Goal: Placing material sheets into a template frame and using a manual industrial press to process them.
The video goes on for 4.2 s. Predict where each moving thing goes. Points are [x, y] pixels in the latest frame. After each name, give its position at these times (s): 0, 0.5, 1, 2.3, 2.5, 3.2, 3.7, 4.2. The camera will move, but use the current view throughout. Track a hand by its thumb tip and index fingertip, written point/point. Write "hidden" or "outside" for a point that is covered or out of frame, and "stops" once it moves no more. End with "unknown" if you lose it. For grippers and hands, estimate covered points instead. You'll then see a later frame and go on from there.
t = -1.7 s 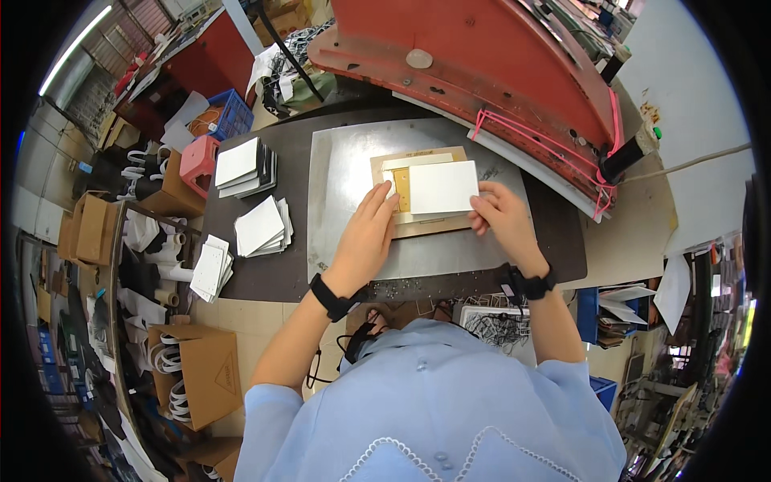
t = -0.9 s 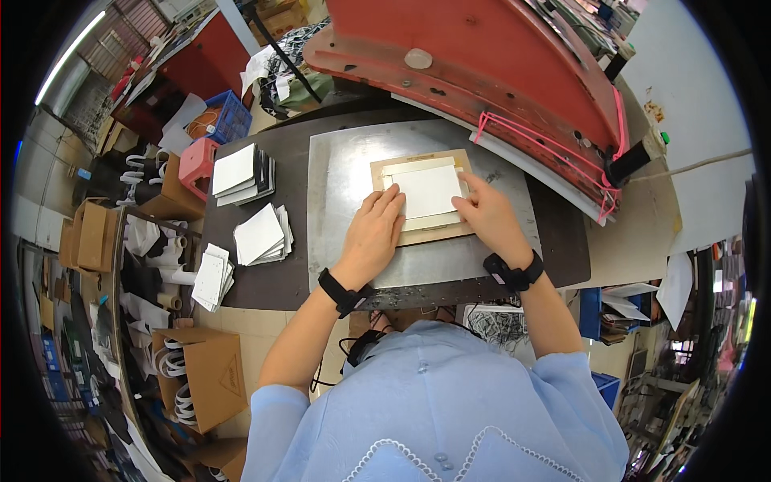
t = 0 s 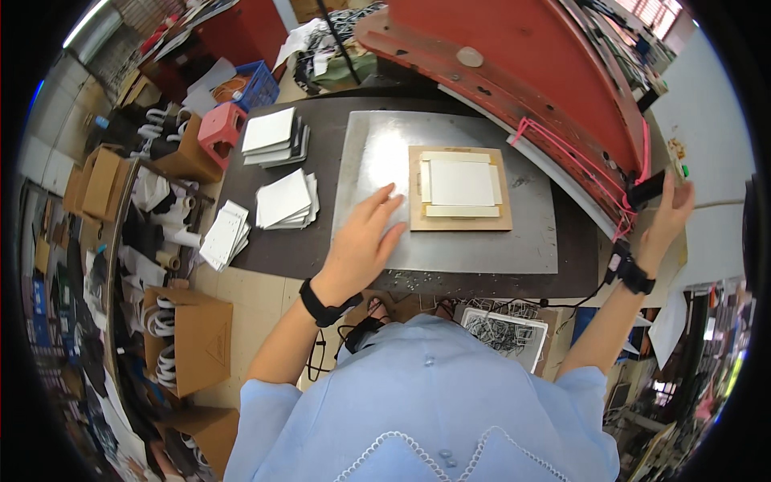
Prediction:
red press swing head: [548, 70] [533, 66] [506, 109] [484, 139] [518, 119] [552, 90] [540, 71] [540, 71]
left hand: [401, 227]/[400, 198] [475, 296]/[481, 278] [558, 340]/[574, 211] [420, 327]/[417, 229] [517, 342]/[531, 227] [429, 233]/[435, 199] [429, 236]/[434, 200] [435, 241]/[435, 200]
right hand: [668, 174]/[682, 178] [637, 191]/[651, 181] [699, 209]/[703, 190] [668, 191]/[651, 175] [685, 177]/[672, 161] [661, 213]/[656, 188] [481, 191]/[491, 190] [487, 192]/[494, 195]

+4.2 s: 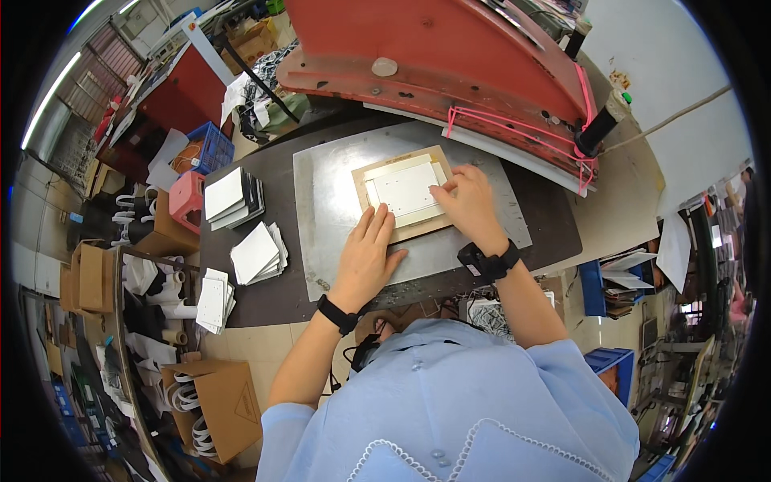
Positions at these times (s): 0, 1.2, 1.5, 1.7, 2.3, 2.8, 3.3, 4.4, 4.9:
white rectangular sheet: [406, 190] [391, 243] [333, 224] [314, 243] [341, 265] [214, 300] stops
white rectangular sheet: [254, 253] [254, 253] [254, 253] [254, 253] [254, 253] [254, 253] [249, 243] [409, 188] [407, 189]
thin sheet border trim: hidden [402, 288] [403, 293] [432, 261] hidden hidden hidden hidden hidden
left hand: [402, 253]/[390, 215] [382, 261]/[381, 233] [360, 295]/[323, 225] [335, 316]/[301, 245] [312, 262]/[314, 242] [207, 293]/[193, 282] [245, 268]/[242, 261] [379, 219]/[376, 198] [384, 216]/[384, 200]
right hand: [439, 191]/[448, 192] [446, 290]/[446, 283] [454, 293]/[452, 289] [471, 268]/[469, 265] [510, 297]/[510, 283] [459, 296]/[455, 279] [425, 305]/[420, 290] [436, 183]/[432, 180] [437, 189]/[437, 177]

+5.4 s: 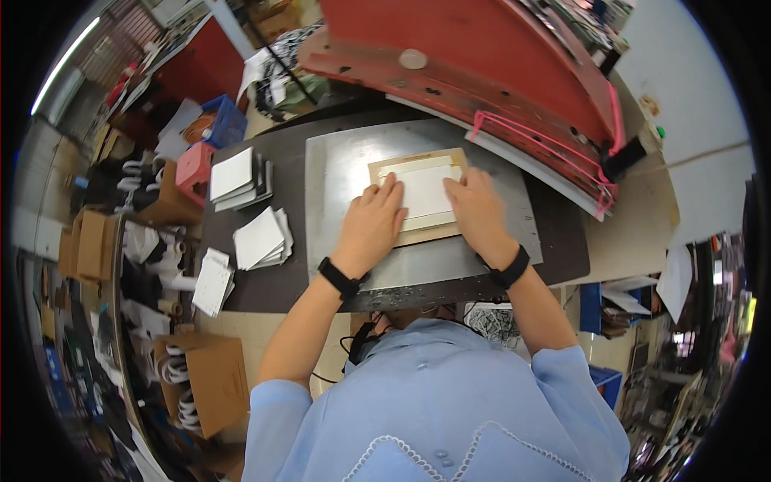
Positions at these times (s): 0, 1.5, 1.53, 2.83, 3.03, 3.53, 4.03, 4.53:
red press swing head: [496, 66] [472, 91] [451, 103] [433, 135] [441, 133] [484, 123] [512, 80] [504, 76]
left hand: [405, 212]/[402, 185] [518, 313]/[524, 246] [522, 318]/[525, 238] [242, 297]/[290, 281] [244, 325]/[312, 281] [463, 304]/[466, 240] [409, 247]/[404, 212] [411, 249]/[406, 212]
right hand: [456, 195]/[454, 186] [636, 238]/[647, 207] [646, 234]/[656, 204] [616, 198]/[597, 189] [636, 182]/[613, 172] [670, 200]/[651, 170] [583, 203]/[611, 178] [455, 187]/[465, 187]

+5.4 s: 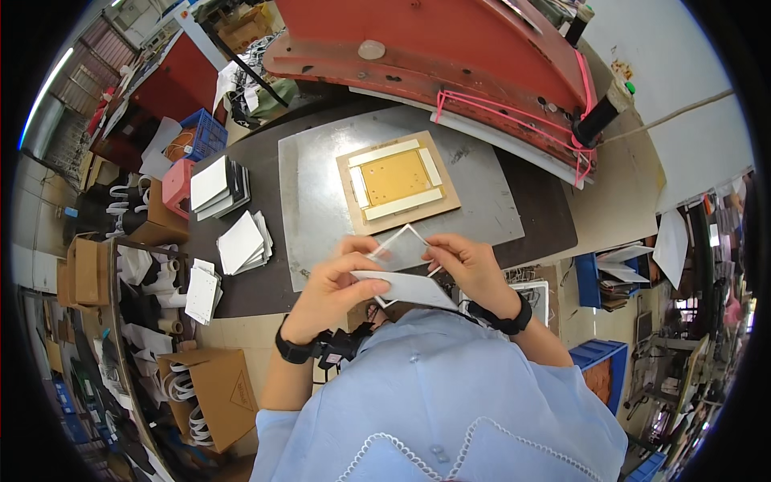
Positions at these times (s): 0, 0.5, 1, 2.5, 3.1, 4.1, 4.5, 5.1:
white rectangular sheet: [404, 289] [198, 279] [201, 294] stops
wooden template die with yellow center: [395, 180] [395, 180] [395, 180] [350, 280] [342, 237] [333, 196] stops
left hand: [378, 288]/[381, 271] [183, 281]/[180, 269] [255, 263]/[241, 245] [322, 336]/[308, 315] [271, 268]/[279, 246] [311, 223]/[263, 192] [314, 224]/[263, 191] [307, 225]/[262, 193]
right hand: [437, 251]/[428, 242] [547, 279]/[546, 266] [411, 254]/[409, 223] [421, 305]/[418, 264] [420, 227]/[399, 218] [358, 207]/[402, 155] [373, 203]/[405, 158] [385, 204]/[407, 158]

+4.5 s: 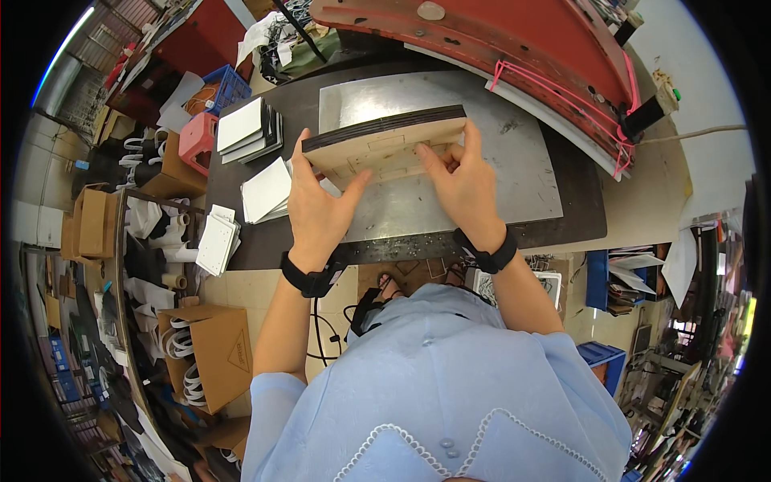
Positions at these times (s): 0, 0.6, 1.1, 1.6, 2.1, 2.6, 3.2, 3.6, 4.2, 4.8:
wooden template die with yellow center: [385, 146] [389, 146] [400, 203] [403, 231] [407, 240] [408, 245] [415, 195] [437, 140] [432, 100] [445, 165]
left hand: [360, 171]/[308, 130] [351, 171]/[306, 132] [334, 248]/[331, 223] [359, 283]/[363, 275] [365, 289]/[368, 280] [366, 293]/[369, 287] [357, 225]/[352, 213] [358, 111]/[368, 122] [372, 78]/[374, 87] [369, 118]/[367, 146]
right hand: [426, 157]/[462, 117] [438, 160]/[463, 118] [476, 213]/[465, 200] [469, 263]/[456, 260] [470, 270]/[458, 271] [470, 275]/[459, 275] [489, 217]/[480, 199] [516, 116]/[494, 121] [507, 82]/[487, 86] [522, 114]/[513, 147]

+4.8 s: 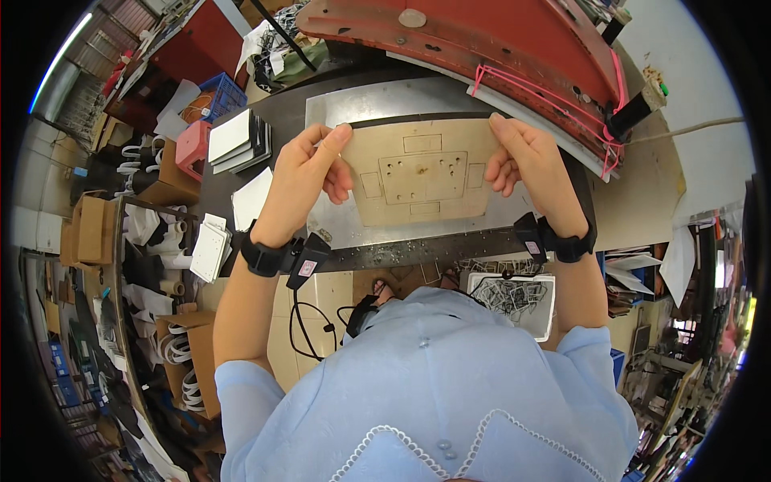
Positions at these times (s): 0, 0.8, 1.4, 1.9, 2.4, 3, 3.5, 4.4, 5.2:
white rectangular sheet: [251, 198] [251, 198] [251, 198] [251, 198] [251, 198] [251, 189] [392, 196] [421, 143] [417, 145]
wooden template die with yellow center: [422, 172] [423, 138] [440, 165] [425, 156] [421, 148] stops
left hand: [344, 129]/[344, 156] [362, 169]/[361, 154] [366, 198]/[365, 173] [381, 211]/[373, 186] [390, 205]/[377, 181] [257, 207]/[253, 199] [388, 235]/[398, 215] [398, 172]/[392, 147] [376, 162]/[367, 132]
right hand: [497, 118]/[490, 152] [498, 128]/[482, 124] [528, 166]/[505, 157] [489, 187]/[486, 176] [475, 187]/[486, 162] [478, 206]/[475, 188] [438, 205]/[431, 214] [455, 146]/[455, 143] [488, 135]/[491, 125]

